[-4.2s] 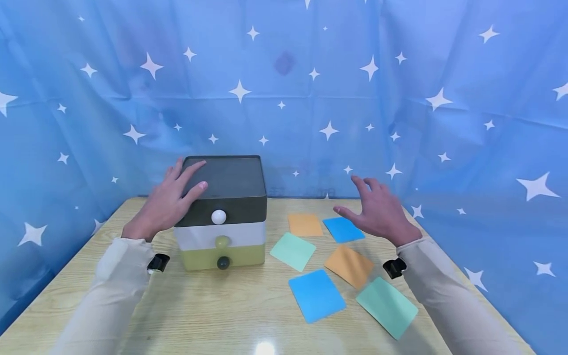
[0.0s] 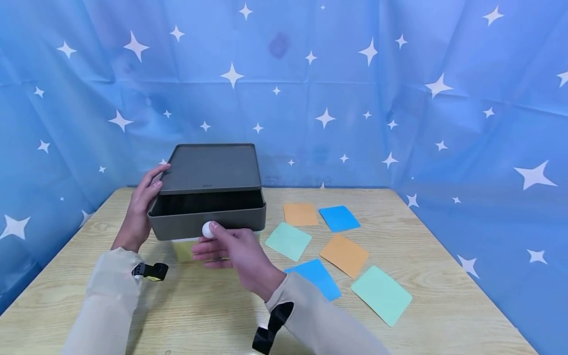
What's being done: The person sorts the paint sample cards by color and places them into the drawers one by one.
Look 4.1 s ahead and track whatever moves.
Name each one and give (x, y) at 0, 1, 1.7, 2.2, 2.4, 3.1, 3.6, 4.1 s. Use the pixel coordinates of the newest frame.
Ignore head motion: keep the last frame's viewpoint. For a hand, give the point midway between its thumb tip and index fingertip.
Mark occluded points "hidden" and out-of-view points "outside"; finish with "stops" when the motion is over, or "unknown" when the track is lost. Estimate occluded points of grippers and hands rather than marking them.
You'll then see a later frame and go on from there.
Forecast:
dark gray drawer with white knob: (209, 216) (207, 232) stops
blue paint sample card: (315, 280) (315, 280) (315, 280) (315, 280) (299, 282) (301, 282) (300, 252) (293, 210)
right hand: (209, 233) (206, 258) (262, 297) (301, 281) (300, 282) (304, 283) (301, 252) (296, 212)

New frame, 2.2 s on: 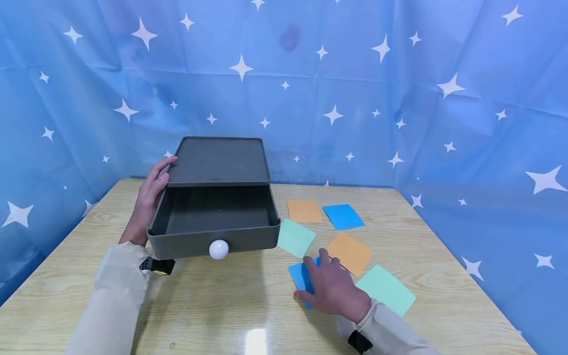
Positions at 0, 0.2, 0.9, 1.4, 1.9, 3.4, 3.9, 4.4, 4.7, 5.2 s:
blue paint sample card: (312, 281) (312, 281) (312, 281) (313, 251) (309, 209) (234, 211) (229, 209) stops
right hand: (307, 279) (306, 279) (310, 280) (309, 250) (307, 210) (235, 215) (236, 206) (263, 189) (286, 175) (314, 186)

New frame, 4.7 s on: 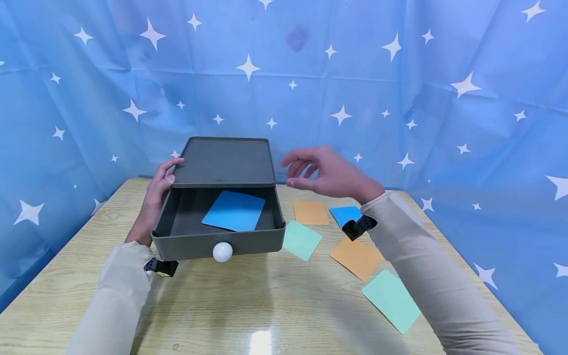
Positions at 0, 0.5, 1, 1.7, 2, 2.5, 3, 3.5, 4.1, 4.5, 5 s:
blue paint sample card: (348, 217) (348, 217) (348, 217) (346, 216) (346, 216) (344, 215) (342, 213) (330, 199) (309, 180) (298, 180) (262, 195)
right hand: (291, 177) (320, 188) (336, 207) (353, 218) (354, 219) (352, 218) (349, 218) (339, 205) (321, 190) (309, 191) (277, 205)

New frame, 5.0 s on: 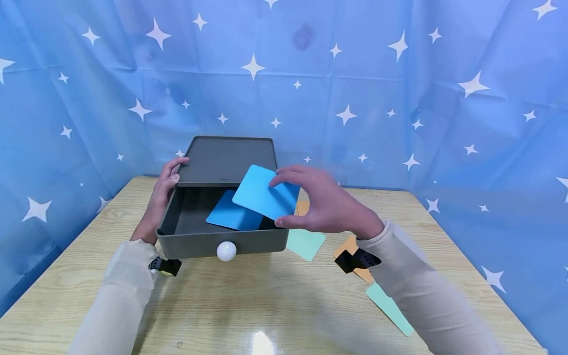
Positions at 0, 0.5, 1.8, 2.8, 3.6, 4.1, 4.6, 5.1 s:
dark gray drawer with white knob: (225, 228) (225, 228) (225, 228) (226, 227) (226, 214) (226, 203) (229, 197) (229, 196)
blue paint sample card: (233, 213) (233, 213) (233, 213) (233, 213) (243, 194) hidden hidden hidden
blue paint sample card: (266, 194) (240, 206) (232, 214) (232, 216) (233, 200) (234, 191) hidden hidden
right hand: (281, 204) (257, 217) (250, 218) (231, 254) (229, 228) (231, 214) (233, 210) (228, 216)

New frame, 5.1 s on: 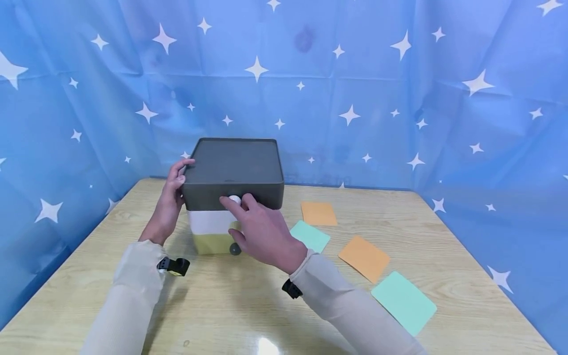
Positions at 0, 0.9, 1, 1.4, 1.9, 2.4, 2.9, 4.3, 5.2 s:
white drawer with green knob: (230, 222) (233, 225) (233, 227) (232, 236) (230, 244) stops
right hand: (233, 216) (240, 235) (241, 238) (238, 252) (237, 266) (235, 283) (299, 322) (301, 244) (302, 235)

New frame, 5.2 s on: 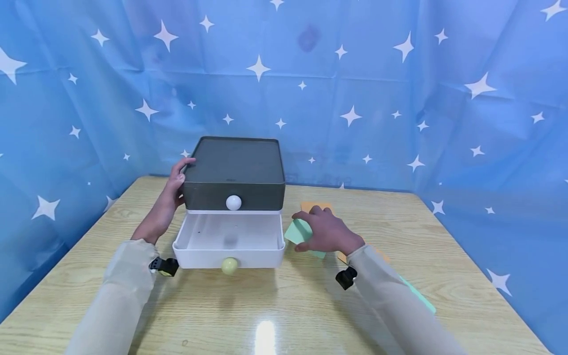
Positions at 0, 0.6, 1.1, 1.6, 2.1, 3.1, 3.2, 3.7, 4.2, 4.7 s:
mint green paint sample card: (307, 237) (312, 231) (308, 236) (287, 241) (263, 243) (251, 234) stops
right hand: (302, 235) (304, 230) (298, 237) (277, 251) (256, 252) (250, 243) (251, 243) (292, 237) (364, 267) (390, 295)

